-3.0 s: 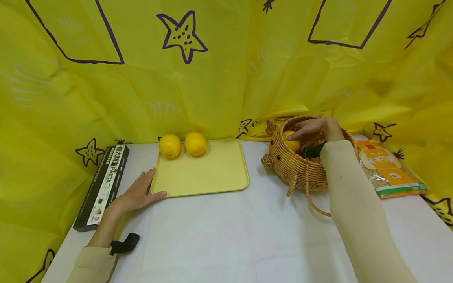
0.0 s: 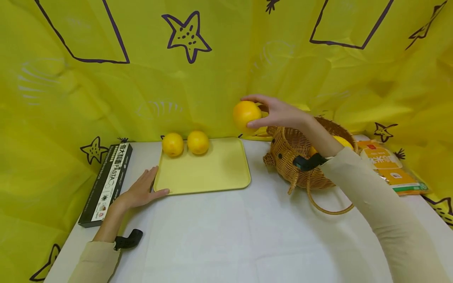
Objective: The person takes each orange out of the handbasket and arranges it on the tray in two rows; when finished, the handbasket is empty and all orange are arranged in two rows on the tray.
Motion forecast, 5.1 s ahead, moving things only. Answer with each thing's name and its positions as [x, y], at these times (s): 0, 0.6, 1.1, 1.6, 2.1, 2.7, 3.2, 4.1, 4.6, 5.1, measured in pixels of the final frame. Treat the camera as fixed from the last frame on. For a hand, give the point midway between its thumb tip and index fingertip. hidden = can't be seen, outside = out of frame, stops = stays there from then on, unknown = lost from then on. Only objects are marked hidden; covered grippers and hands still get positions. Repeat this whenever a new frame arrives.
orange: [247, 116] [224, 125] [217, 132] [216, 139] [213, 141] stops
right hand: [248, 112] [225, 124] [219, 132] [217, 138] [214, 137] [213, 136] [212, 136] [215, 132] [224, 141] [259, 172]

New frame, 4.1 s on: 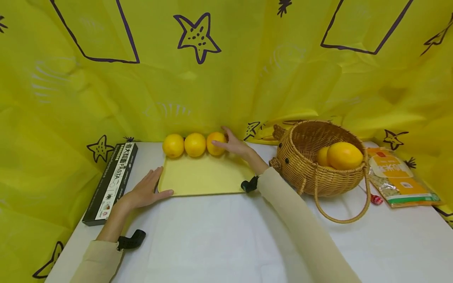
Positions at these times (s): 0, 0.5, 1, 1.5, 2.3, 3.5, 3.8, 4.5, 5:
right hand: [221, 134] [231, 143] [266, 175] [296, 167] [335, 138] [333, 149] stops

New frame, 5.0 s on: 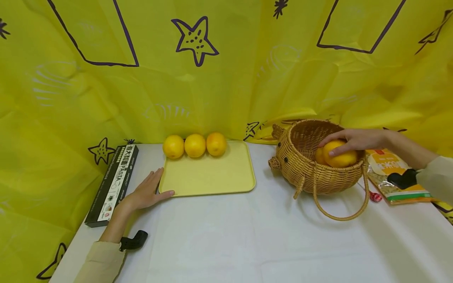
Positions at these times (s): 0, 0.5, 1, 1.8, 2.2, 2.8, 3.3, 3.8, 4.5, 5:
orange: [340, 153] [338, 153] [337, 154] [334, 144] [328, 137] [309, 131] [285, 146] [257, 138] [236, 126] [228, 133]
right hand: [329, 150] [326, 151] [328, 154] [326, 139] [322, 131] [308, 123] [284, 145] [258, 137] [235, 127] [229, 131]

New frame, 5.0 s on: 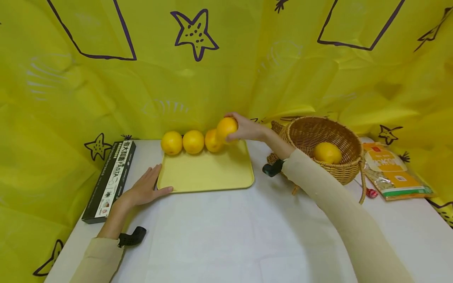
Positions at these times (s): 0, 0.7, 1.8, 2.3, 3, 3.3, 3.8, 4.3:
orange: [227, 130] [228, 116] [238, 135] [235, 138] [234, 138] [235, 138] [235, 138] [239, 141]
right hand: [228, 127] [227, 108] [238, 129] [234, 130] [234, 131] [234, 132] [234, 131] [240, 126]

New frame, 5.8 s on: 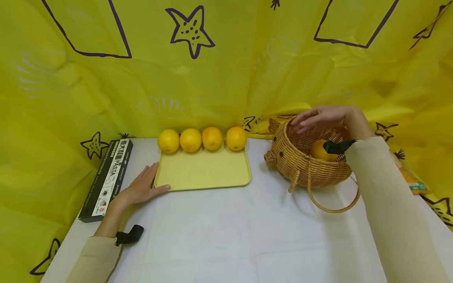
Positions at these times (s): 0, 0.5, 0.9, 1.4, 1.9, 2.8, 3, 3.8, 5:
yellowish orange: hidden hidden hidden hidden hidden hidden hidden [298, 142] [305, 121]
right hand: [300, 127] [297, 129] [294, 134] [290, 145] [291, 152] [290, 154] [289, 154] [295, 137] [316, 112]

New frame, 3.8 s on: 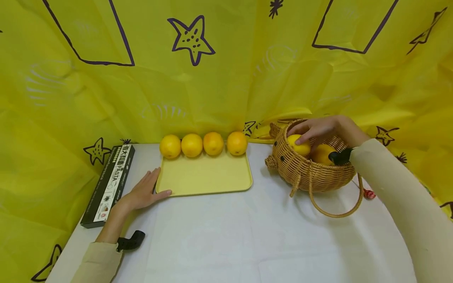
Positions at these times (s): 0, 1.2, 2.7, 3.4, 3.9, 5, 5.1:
yellowish orange: [298, 146] [305, 125] [233, 146] [193, 151] [182, 156] [171, 165] [170, 165]
right hand: [295, 142] [315, 116] [237, 143] [196, 150] [184, 155] [174, 161] [173, 162]

